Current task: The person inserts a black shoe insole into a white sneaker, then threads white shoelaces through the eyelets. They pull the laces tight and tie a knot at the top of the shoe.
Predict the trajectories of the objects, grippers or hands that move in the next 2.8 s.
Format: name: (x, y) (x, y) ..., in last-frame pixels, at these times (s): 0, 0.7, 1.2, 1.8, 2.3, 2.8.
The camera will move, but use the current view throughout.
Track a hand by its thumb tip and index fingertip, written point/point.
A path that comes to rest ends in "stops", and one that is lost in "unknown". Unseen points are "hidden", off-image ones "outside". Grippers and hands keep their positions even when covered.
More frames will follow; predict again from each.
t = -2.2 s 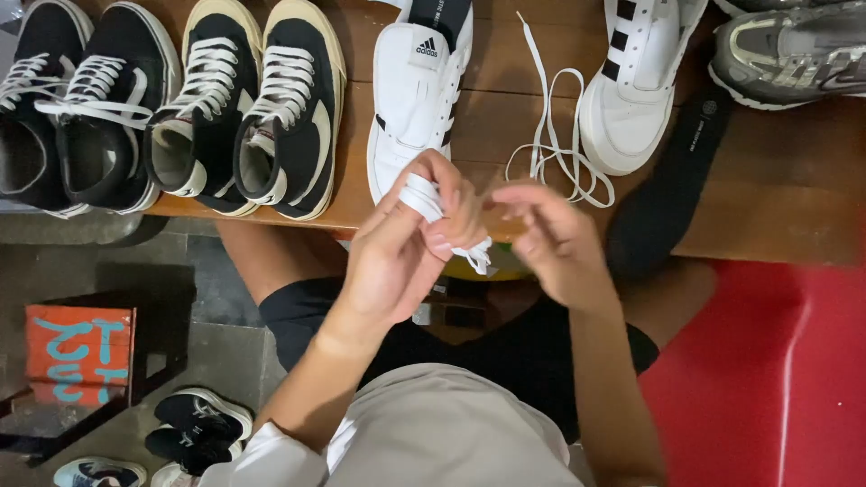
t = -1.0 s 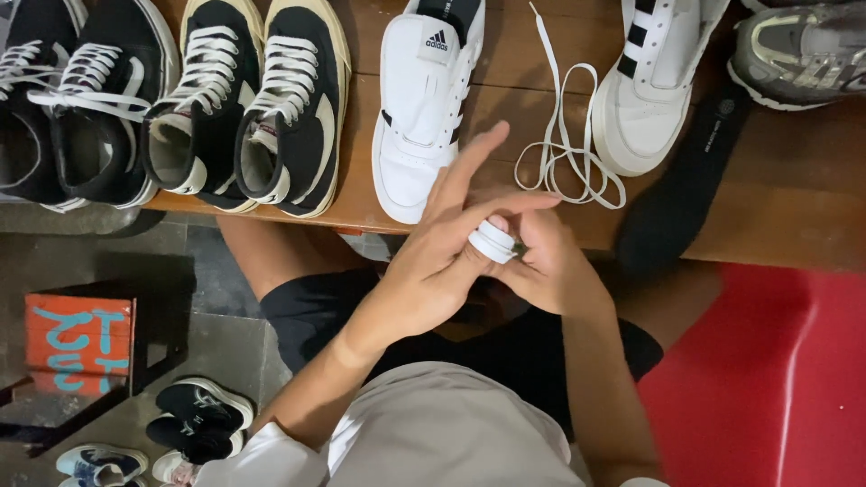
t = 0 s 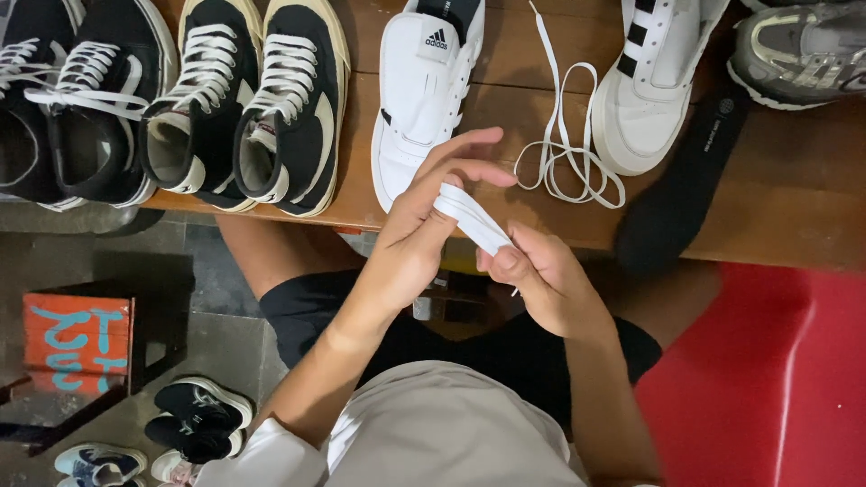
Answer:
white shoelace: (474, 222) (508, 233) (510, 231) (497, 204) (519, 207) (498, 221)
left hand: (459, 182)/(514, 183) (494, 232)/(521, 199) (492, 224)/(517, 207) (472, 169)/(496, 176) (488, 190)/(562, 149) (504, 217)/(556, 164)
right hand: (501, 248)/(490, 275) (498, 249)/(479, 245) (495, 250)/(489, 252) (510, 232)/(493, 227) (471, 265)/(478, 159) (485, 233)/(481, 233)

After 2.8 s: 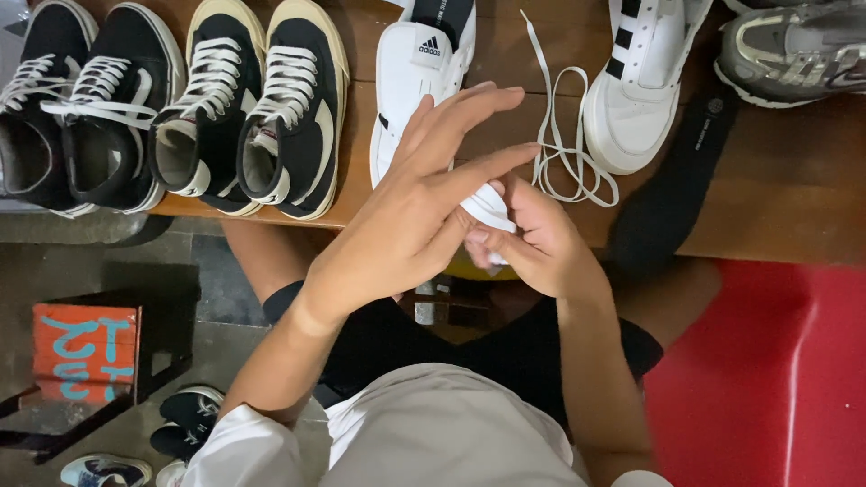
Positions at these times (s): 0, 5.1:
white shoelace: (489, 212) (452, 0)
white sneaker with black stripes: (417, 84) (422, 115)
left hand: (490, 204)/(541, 156) (444, 23)/(431, 13)
right hand: (477, 226)/(474, 228) outside

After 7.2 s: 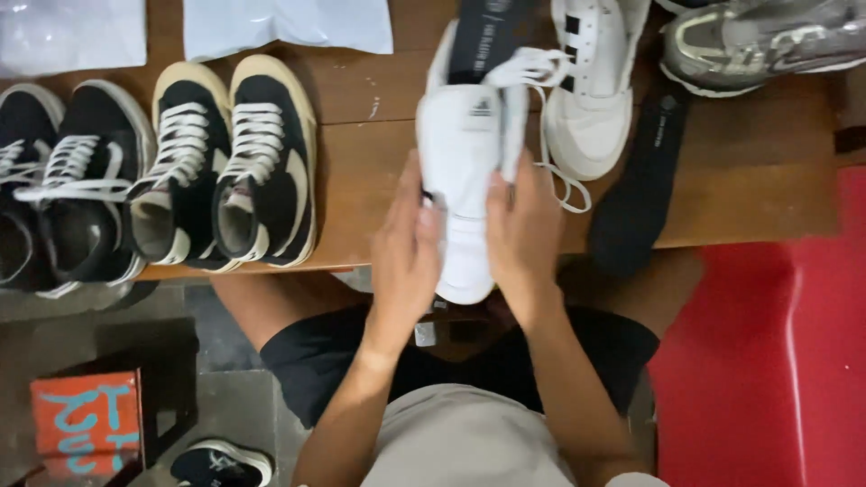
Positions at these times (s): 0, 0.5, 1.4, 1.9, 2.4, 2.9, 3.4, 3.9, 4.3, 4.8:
white shoelace: (533, 68) outside outside outside stops
white shoelace: (564, 187) (564, 187) (524, 165) (445, 156) (392, 144) (373, 143) stops
white sneaker with black stripes: (467, 169) (762, 192) (778, 173) stops
white sneaker with black stripes: (593, 74) (593, 74) (593, 74) (592, 68) (549, 85) (483, 136) (487, 133) (493, 116) (493, 131) (495, 127)
left hand: (427, 208)/(420, 157) (545, 198)/(552, 150) (489, 182)/(508, 168) (410, 174)/(422, 158) (382, 168)/(367, 131) (393, 160)/(378, 143) (489, 210)/(438, 156) (466, 212)/(434, 157) (496, 220)/(429, 149) (495, 175)/(466, 132)
right hand: (494, 176)/(513, 142) (818, 224)/(796, 227) (827, 192)/(822, 177) (585, 149)/(668, 94) (501, 188)/(584, 127) (448, 243)/(490, 181) (492, 100)/(493, 98) (431, 213)/(424, 197) (498, 245)/(500, 205) (656, 174)/(646, 127)

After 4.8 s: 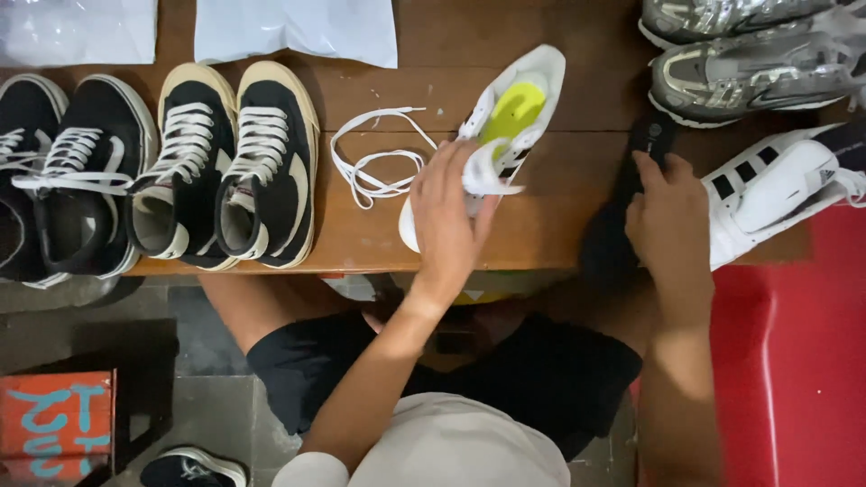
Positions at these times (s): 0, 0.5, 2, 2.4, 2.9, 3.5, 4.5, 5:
white sneaker with black stripes: (492, 142) (472, 155) (435, 176) (432, 182) (431, 182) (440, 171) (437, 173) (451, 169)
black insole: (622, 203) (550, 223) (620, 39) (508, 113) (448, 153) (488, 137) (485, 141) (473, 151)
left hand: (491, 187)/(466, 144) (475, 162)/(458, 121) (366, 198)/(372, 193) (367, 196)/(372, 191) (369, 195)/(374, 191) (373, 196)/(377, 191) stops
right hand: (642, 194)/(634, 150) (587, 232)/(567, 181) (596, 70)/(559, 81) (475, 156)/(466, 149) (465, 145)/(448, 135) (529, 101)/(528, 92) (528, 112)/(512, 109) (526, 137)/(505, 102)

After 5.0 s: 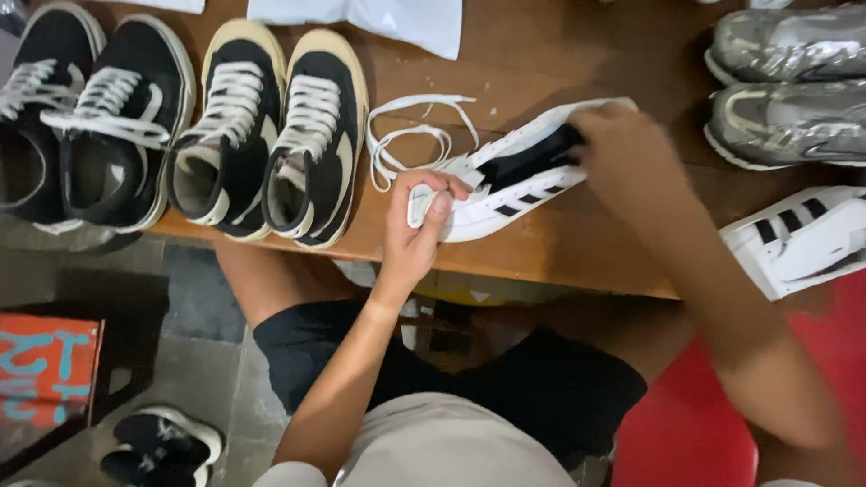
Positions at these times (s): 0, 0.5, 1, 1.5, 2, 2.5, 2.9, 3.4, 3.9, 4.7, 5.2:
white sneaker with black stripes: (511, 173) (521, 170) (533, 180) (533, 183) (533, 208) (533, 211) (532, 211) (529, 217) (535, 219) (527, 212) (529, 210)
black insole: (534, 157) (545, 154) (553, 170) (551, 169) (544, 198) (527, 207) (522, 205) (525, 207) (524, 213) (518, 203) (524, 201)
left hand: (445, 195)/(448, 188) (488, 218)/(494, 211) (511, 243)/(516, 237) (507, 243)/(513, 238) (463, 182)/(476, 180) (441, 164)/(452, 162) (443, 165)/(453, 164) (449, 170)/(457, 166) (493, 160)/(496, 157) (472, 160)/(473, 156) (466, 156)/(468, 154)
right hand: (590, 151)/(575, 112) (590, 126)/(594, 81) (607, 117)/(589, 109) (605, 115)/(590, 98) (592, 192)/(592, 181) (555, 223)/(527, 204) (557, 232)/(523, 202) (554, 231)/(543, 214) (562, 246)/(534, 212) (527, 201)/(522, 199) (557, 216)/(525, 192)

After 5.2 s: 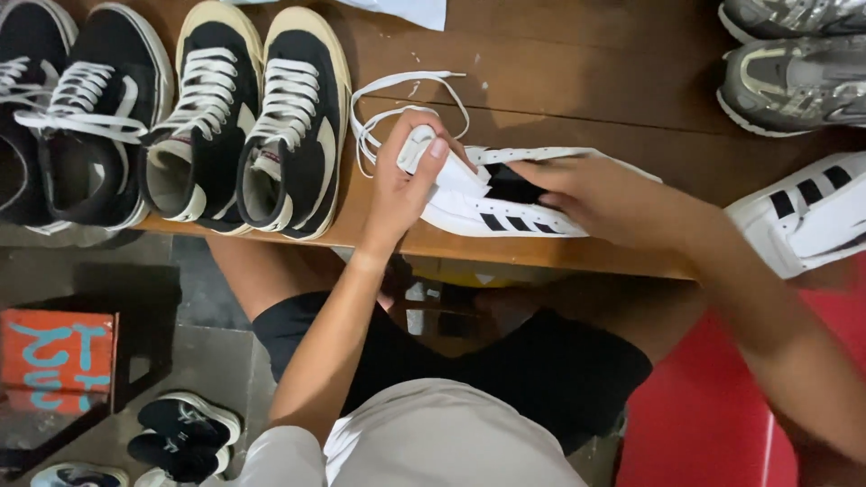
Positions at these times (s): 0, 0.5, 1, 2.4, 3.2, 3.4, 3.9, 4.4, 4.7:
white sneaker with black stripes: (517, 196) (541, 169) (534, 180) (542, 170) (535, 195) (532, 192) (531, 191) (549, 194) (539, 194)
black insole: (514, 185) (557, 158) (548, 173) (564, 148) (601, 129) (605, 116) (593, 137) (636, 110) (615, 113)
left hand: (444, 142)/(447, 140) (472, 223)/(469, 216) (477, 236)/(476, 226) (535, 277)/(510, 224) (585, 161)/(567, 145) (572, 148)/(590, 137) (569, 132)/(569, 121) (632, 146)/(652, 139) (604, 118)/(600, 134)
right hand: (549, 201)/(515, 177) (657, 190)/(611, 143) (597, 166)/(564, 134) (556, 223)/(536, 212) (574, 173)/(580, 121) (562, 155)/(584, 114) (581, 196)/(588, 179) (595, 174)/(638, 146) (597, 152)/(607, 125)

